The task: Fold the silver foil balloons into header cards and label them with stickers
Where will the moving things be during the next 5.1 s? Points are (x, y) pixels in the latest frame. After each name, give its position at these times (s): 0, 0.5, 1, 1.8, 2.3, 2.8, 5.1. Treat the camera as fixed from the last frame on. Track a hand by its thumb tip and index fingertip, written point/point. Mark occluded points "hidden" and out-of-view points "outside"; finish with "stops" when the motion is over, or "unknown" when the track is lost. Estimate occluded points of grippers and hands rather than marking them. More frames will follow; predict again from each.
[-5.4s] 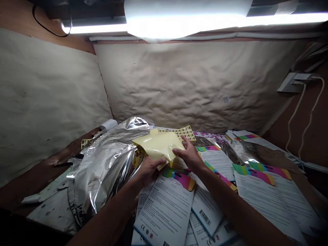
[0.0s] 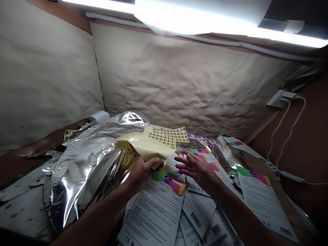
yellow sticker backing sheet: (146, 146) (160, 148) (163, 154) (155, 150) (161, 157) (160, 159) hidden
left hand: (162, 159)/(163, 155) (160, 155)/(161, 154) (162, 157)/(163, 157) (165, 163)/(166, 169) (168, 171)/(165, 173) (168, 171)/(164, 175) unknown
right hand: (187, 155)/(180, 152) (177, 150)/(184, 139) (182, 151)/(180, 144) (168, 163)/(166, 161) (214, 159)/(210, 160) (223, 171)/(222, 174) (217, 177)/(213, 176)

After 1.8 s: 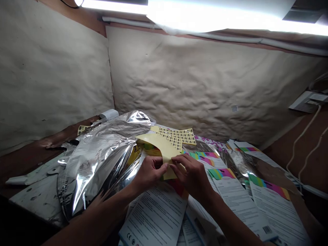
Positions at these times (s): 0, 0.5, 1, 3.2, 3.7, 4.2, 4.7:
yellow sticker backing sheet: (161, 150) (169, 158) (167, 159) hidden (180, 144) (181, 137) (178, 153)
rainbow header card: (241, 203) (241, 203) (241, 203) (241, 203) (241, 203) (246, 217) (242, 208)
left hand: (171, 164)/(172, 170) (173, 172)/(171, 174) (174, 173)/(169, 176) unknown
right hand: (174, 164)/(172, 162) (225, 165)/(221, 165) (235, 179)/(233, 182) (227, 184)/(223, 182) (232, 185)/(226, 184) (233, 189)/(237, 174) (235, 181)/(241, 175)

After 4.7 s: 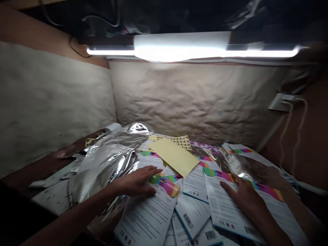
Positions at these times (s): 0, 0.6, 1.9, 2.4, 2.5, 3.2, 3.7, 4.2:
rainbow header card: (228, 204) hidden (209, 192) stops
silver foil balloon: (108, 163) (105, 159) (110, 155) (109, 157) (108, 159) (108, 160) (107, 160) (109, 164)
white paper piece: hidden hidden hidden (137, 140) (137, 140) (137, 140) (149, 129) (123, 141)
left hand: (153, 191)/(161, 170) (136, 154)/(134, 151) (135, 153)/(130, 146) (134, 153)/(128, 145) (134, 153)/(128, 145) (134, 152)/(129, 145) (134, 148)/(131, 138) (129, 141)/(132, 143)
right hand: (222, 179)/(230, 174) (165, 150)/(165, 150) (189, 142)/(191, 142) (144, 149)/(146, 140) (146, 150)/(149, 141) (157, 142)/(162, 139) (156, 132)/(157, 134) (133, 141)/(132, 139)

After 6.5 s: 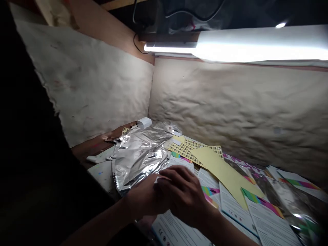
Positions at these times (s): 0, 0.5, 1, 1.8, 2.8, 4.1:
stack of rainbow header cards: (177, 229) (187, 219) (182, 226) (173, 177) (157, 175) (170, 211)
left hand: (173, 193)/(172, 192) (184, 183)/(183, 172) (183, 210)/(170, 168) (178, 169)/(177, 164) (161, 174)/(155, 165) (173, 204)/(163, 187)
right hand: (169, 183)/(157, 180) (203, 200)/(199, 179) (198, 221)/(199, 182) (188, 185)/(181, 178) outside/(241, 228) outside/(207, 209)

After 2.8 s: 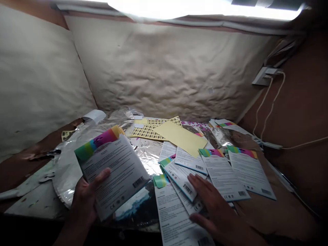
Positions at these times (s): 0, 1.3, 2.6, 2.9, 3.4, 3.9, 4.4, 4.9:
stack of rainbow header cards: (113, 171) (136, 194) (154, 179) (116, 114) (107, 123) (108, 124) (109, 125) (122, 127)
long white paper strip: (138, 118) (138, 118) (138, 118) hidden hidden hidden (152, 107) (139, 117)
left hand: (113, 169)/(109, 162) (132, 190)/(126, 177) (153, 202)/(150, 178) (117, 117)/(115, 111) (105, 121)/(102, 120) (107, 123)/(105, 122) (110, 123)/(107, 123) (122, 125)/(126, 126)
right hand: (193, 206)/(190, 174) (165, 206)/(161, 177) (159, 184)/(161, 167) (155, 120)/(151, 120) (140, 123)/(142, 123) (140, 122)/(143, 121) (165, 94)/(166, 95) (120, 136)/(119, 128)

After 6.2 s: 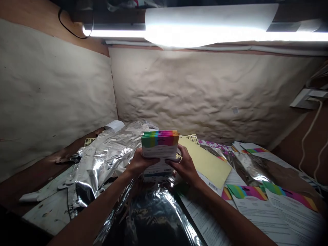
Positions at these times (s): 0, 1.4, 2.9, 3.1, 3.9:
stack of rainbow header cards: (159, 155) (161, 158) (162, 156) (164, 156) (167, 154)
left hand: (159, 161)/(158, 151) (161, 167)/(160, 156) (163, 165)/(160, 157) (163, 166)/(161, 157) (165, 167)/(164, 157)
right hand: (167, 160)/(173, 143) (169, 166)/(169, 149) (167, 163)/(169, 153) (168, 164)/(168, 154) (168, 166)/(167, 155)

